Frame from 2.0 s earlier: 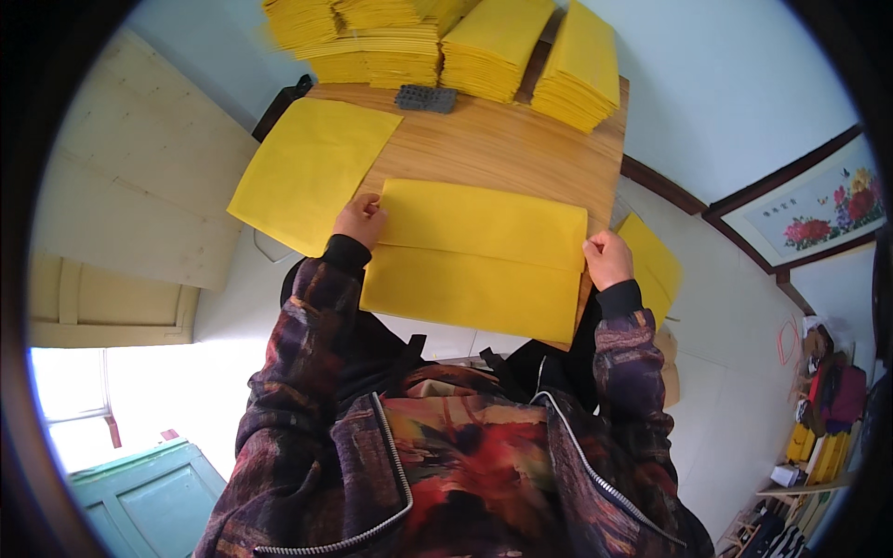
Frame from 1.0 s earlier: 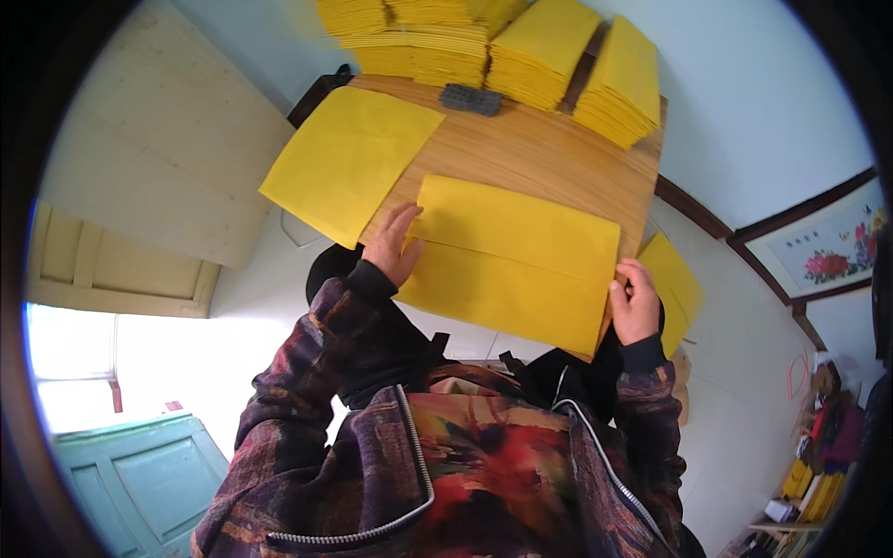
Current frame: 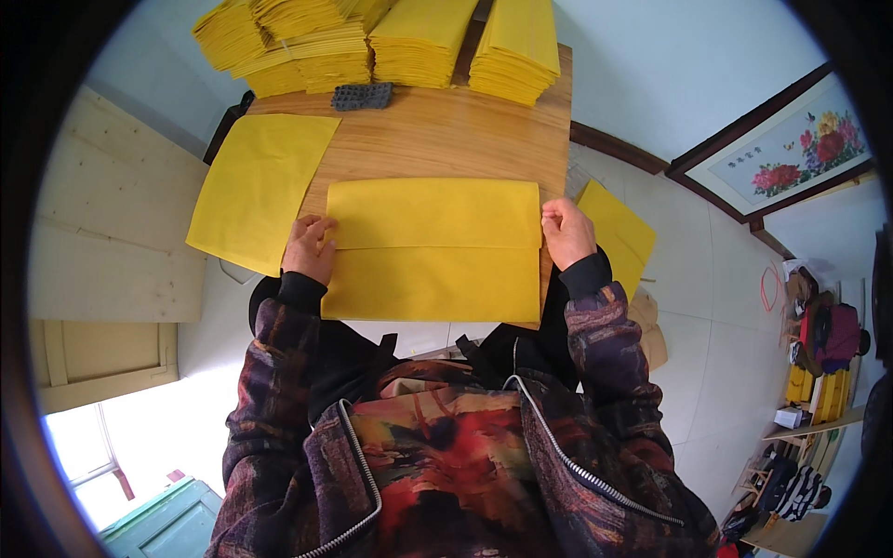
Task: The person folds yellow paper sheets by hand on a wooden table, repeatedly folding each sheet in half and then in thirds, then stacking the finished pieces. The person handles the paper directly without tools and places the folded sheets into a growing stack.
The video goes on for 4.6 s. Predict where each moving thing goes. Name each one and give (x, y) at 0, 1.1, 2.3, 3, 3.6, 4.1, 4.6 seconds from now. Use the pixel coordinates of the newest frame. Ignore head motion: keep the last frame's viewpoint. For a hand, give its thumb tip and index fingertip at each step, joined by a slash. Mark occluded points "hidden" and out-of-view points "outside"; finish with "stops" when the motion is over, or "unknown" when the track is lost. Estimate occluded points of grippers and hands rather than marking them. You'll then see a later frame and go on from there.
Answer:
left hand: (331, 243)/(332, 223) (352, 308)/(352, 256) (372, 275)/(374, 234) (373, 274)/(375, 233) unknown
right hand: (544, 218)/(548, 211) (526, 279)/(529, 253) (537, 201)/(545, 193) (538, 207)/(546, 196) (529, 190)/(532, 189) (533, 217)/(535, 218) (539, 220)/(540, 218)

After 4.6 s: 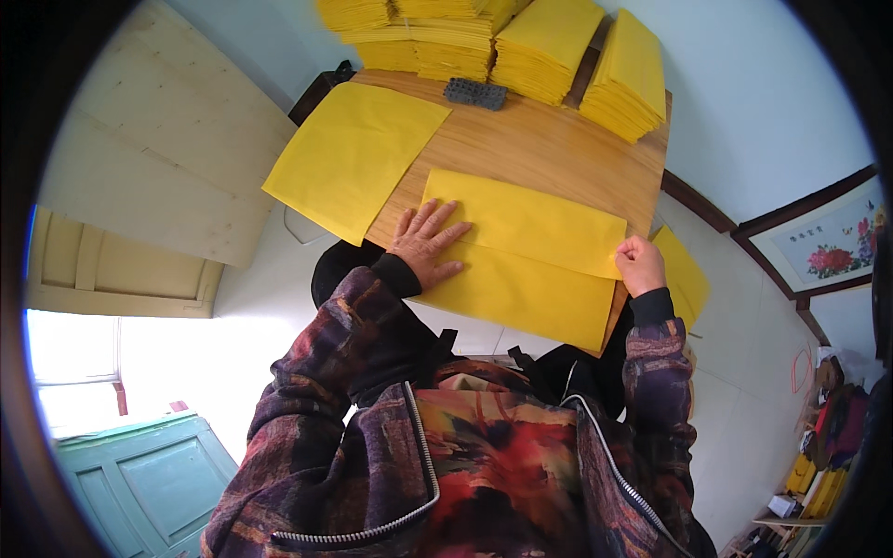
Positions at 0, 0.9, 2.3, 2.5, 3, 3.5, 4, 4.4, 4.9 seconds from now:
right hand: (617, 254)/(619, 253) (611, 258)/(616, 256) (607, 264)/(597, 229) (605, 263)/(595, 228) (553, 246)/(554, 215) (523, 229)/(568, 197) (574, 253)/(608, 218) (611, 257)/(623, 231) (634, 229)/(636, 230)

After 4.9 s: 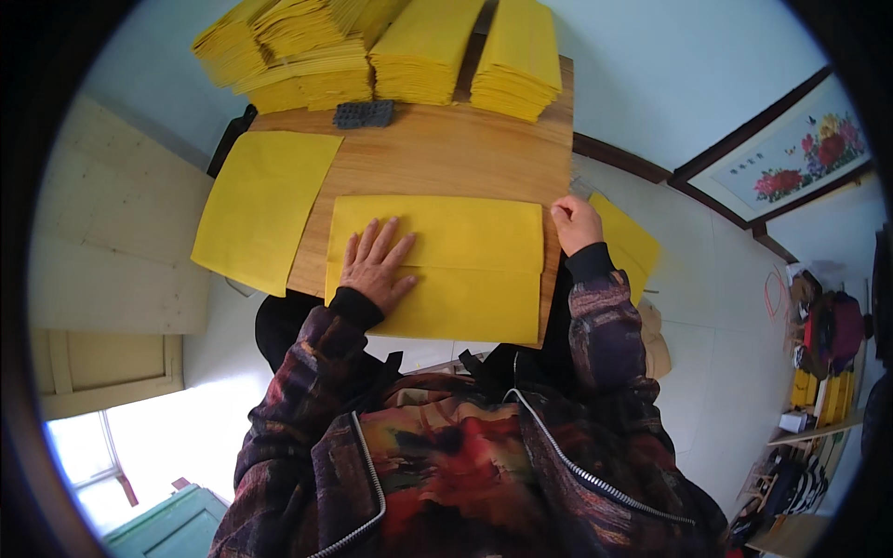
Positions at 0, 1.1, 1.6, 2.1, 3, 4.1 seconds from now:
right hand: (553, 208)/(556, 208) (537, 230)/(547, 233) (537, 235)/(551, 229) (539, 236)/(547, 236) (543, 246)/(534, 216) (537, 248)/(531, 216)

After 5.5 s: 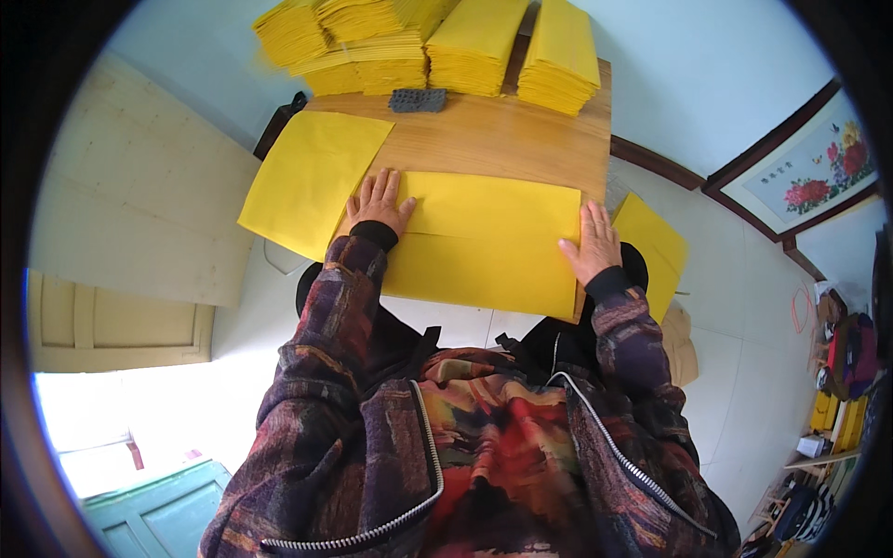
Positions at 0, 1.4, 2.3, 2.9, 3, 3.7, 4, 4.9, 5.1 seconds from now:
folded yellow paper: (477, 243) (481, 230) stops
left hand: (413, 204)/(394, 173) (386, 244)/(387, 236) (388, 219)/(375, 224) stops
right hand: (562, 243)/(586, 207) (579, 275)/(580, 267) (577, 239)/(585, 249) stops

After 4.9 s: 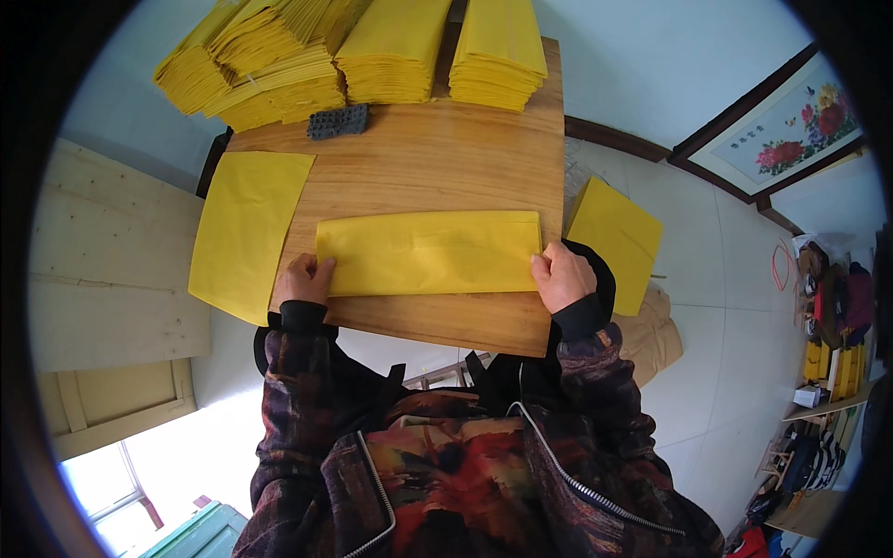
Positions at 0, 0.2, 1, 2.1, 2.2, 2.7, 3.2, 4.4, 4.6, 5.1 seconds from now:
left hand: (330, 260)/(315, 273) (331, 260)/(316, 273) (341, 262)/(325, 275) (336, 260)/(322, 246) (335, 261)/(322, 247) (334, 261)/(321, 248) (334, 264)/(321, 248) (375, 262)/(358, 222) stops
right hand: (535, 257)/(548, 264) (536, 257)/(549, 264) (543, 255)/(558, 263) (371, 295)/(377, 246) (378, 290)/(386, 241) (384, 280)/(401, 230) (446, 266)/(470, 215) (352, 270)/(360, 228) (411, 267)/(436, 214) (401, 269)/(415, 227)

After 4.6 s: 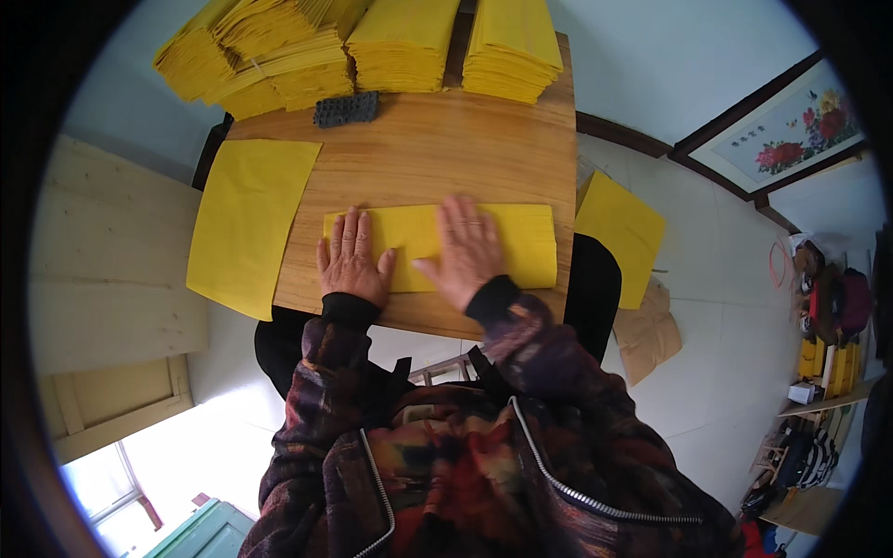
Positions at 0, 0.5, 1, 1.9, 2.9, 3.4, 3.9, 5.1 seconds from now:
folded yellow paper: (438, 248) (439, 245) (446, 243) (440, 239) (470, 301) (474, 253) (454, 139) (462, 171)
left hand: (387, 253)/(362, 215) (387, 249)/(361, 211) (388, 247)/(360, 211) (385, 249)/(360, 214) (429, 292)/(415, 278) (414, 265)/(450, 245) (438, 234)/(438, 193) (443, 212)/(446, 189)
right hand: (420, 258)/(446, 205) (411, 261)/(425, 218) (516, 244)/(542, 200) (572, 273)/(584, 257) (466, 328)/(449, 328) (482, 320)/(468, 317) (505, 223)/(495, 207) (471, 239)/(462, 225)

